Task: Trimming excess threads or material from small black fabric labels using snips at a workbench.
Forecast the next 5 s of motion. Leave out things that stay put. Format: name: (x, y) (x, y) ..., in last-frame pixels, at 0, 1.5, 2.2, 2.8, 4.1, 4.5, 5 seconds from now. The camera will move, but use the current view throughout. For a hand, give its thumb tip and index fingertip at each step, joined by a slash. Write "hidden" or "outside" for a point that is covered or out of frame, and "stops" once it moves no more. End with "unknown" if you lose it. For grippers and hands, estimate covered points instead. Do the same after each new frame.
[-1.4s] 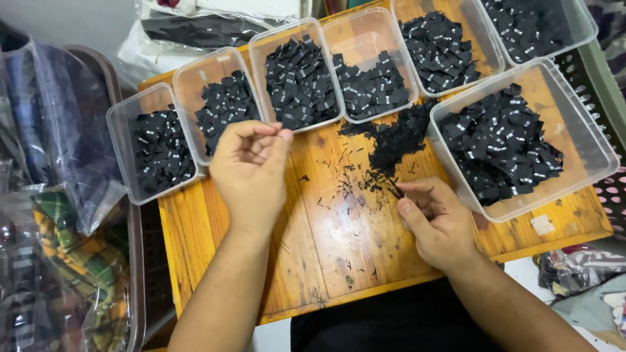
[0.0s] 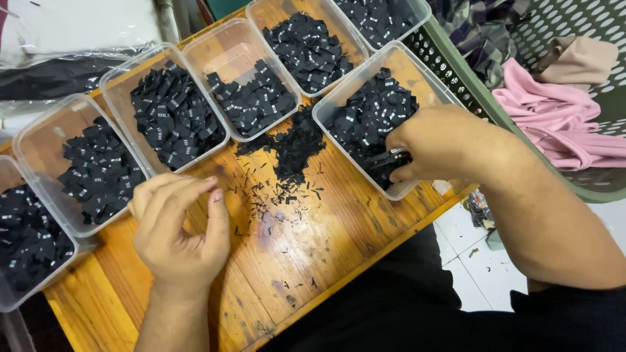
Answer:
black and silver thread snips: (389, 158) (314, 213) (314, 214) (313, 216) (318, 195) (317, 195) (313, 197)
left hand: (216, 188)/(213, 186) (278, 219)/(275, 203) (276, 218)/(277, 211) (279, 219)/(277, 218) (274, 218)/(277, 200) (267, 215)/(264, 203) (277, 219)/(270, 210)
right hand: (390, 191)/(399, 158) (322, 216)/(314, 206) (312, 219)/(310, 209) (309, 219)/(310, 213) (327, 202)/(321, 195) (327, 200)/(318, 192) (321, 205)/(314, 195)

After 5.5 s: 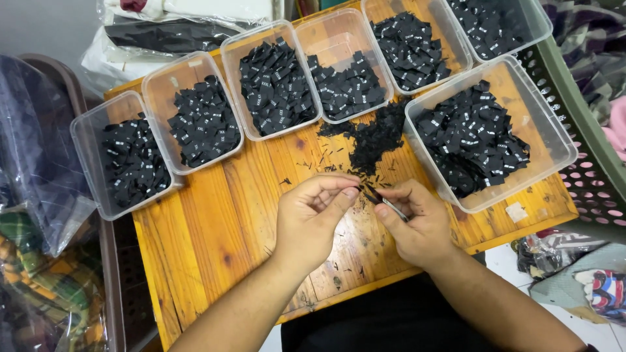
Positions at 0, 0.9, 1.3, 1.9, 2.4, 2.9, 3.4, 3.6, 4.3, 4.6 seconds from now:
black and silver thread snips: (384, 201) (383, 204) (383, 203) (384, 189) (387, 204) (395, 241) (389, 256) (392, 262) (392, 253) (395, 247)
small black fabric label: (360, 187) (362, 193) (362, 193) (351, 178) (220, 123) hidden hidden hidden hidden hidden
left hand: (353, 190)/(354, 182) (360, 197)/(358, 186) (361, 196)/(359, 185) (331, 185)/(350, 170) (212, 129)/(215, 118) (259, 140)/(261, 115) (475, 177)/(477, 174) (447, 168)/(447, 178) (465, 168)/(465, 177) (441, 166)/(444, 168)
right hand: (383, 207)/(384, 193) (376, 204)/(376, 196) (377, 203)/(378, 197) (392, 199)/(389, 190) (384, 210)/(387, 197) (392, 254)/(387, 225) (396, 268)/(385, 244) (401, 271)/(386, 249) (397, 270)/(385, 239) (396, 263)/(389, 236)

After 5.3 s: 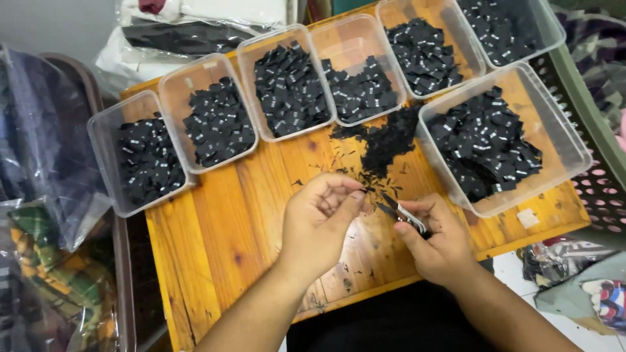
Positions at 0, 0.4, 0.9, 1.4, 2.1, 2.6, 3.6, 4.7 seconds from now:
left hand: (358, 196)/(361, 184) (360, 192)/(364, 183) (366, 194)/(371, 187) stops
right hand: (400, 221)/(404, 203) (394, 216)/(398, 202) stops

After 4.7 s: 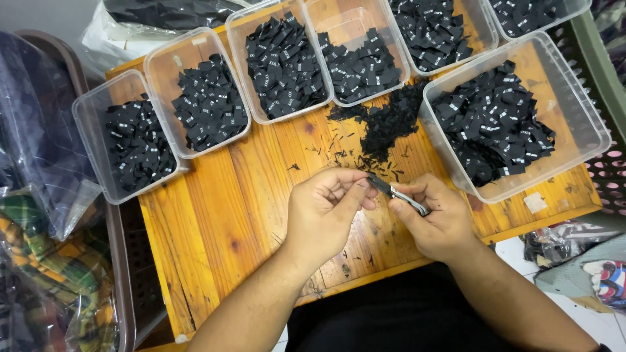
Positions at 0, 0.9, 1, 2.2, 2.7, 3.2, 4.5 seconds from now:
right hand: (394, 201)/(397, 193) (396, 197)/(396, 192) (402, 190)/(399, 184) (398, 193)/(397, 187) (394, 198)/(395, 190) (394, 198)/(396, 193) (407, 195)/(403, 185)

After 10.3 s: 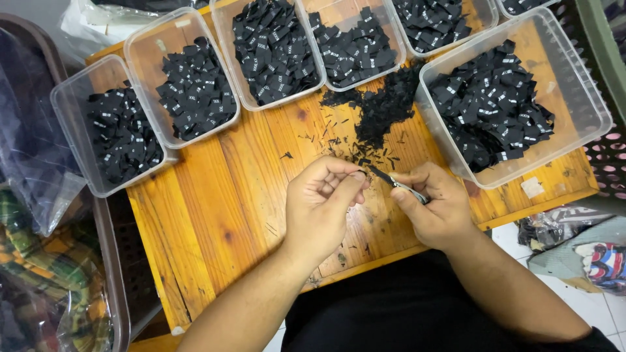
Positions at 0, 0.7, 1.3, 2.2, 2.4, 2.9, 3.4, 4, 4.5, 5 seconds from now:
left hand: (358, 176)/(363, 172) (355, 175)/(360, 162) (354, 172)/(358, 164) (358, 180)/(363, 175) (357, 180)/(362, 175) (359, 180)/(363, 175) (358, 180)/(362, 174) (356, 180)/(360, 171) (357, 181)/(361, 174) (353, 181)/(353, 157)

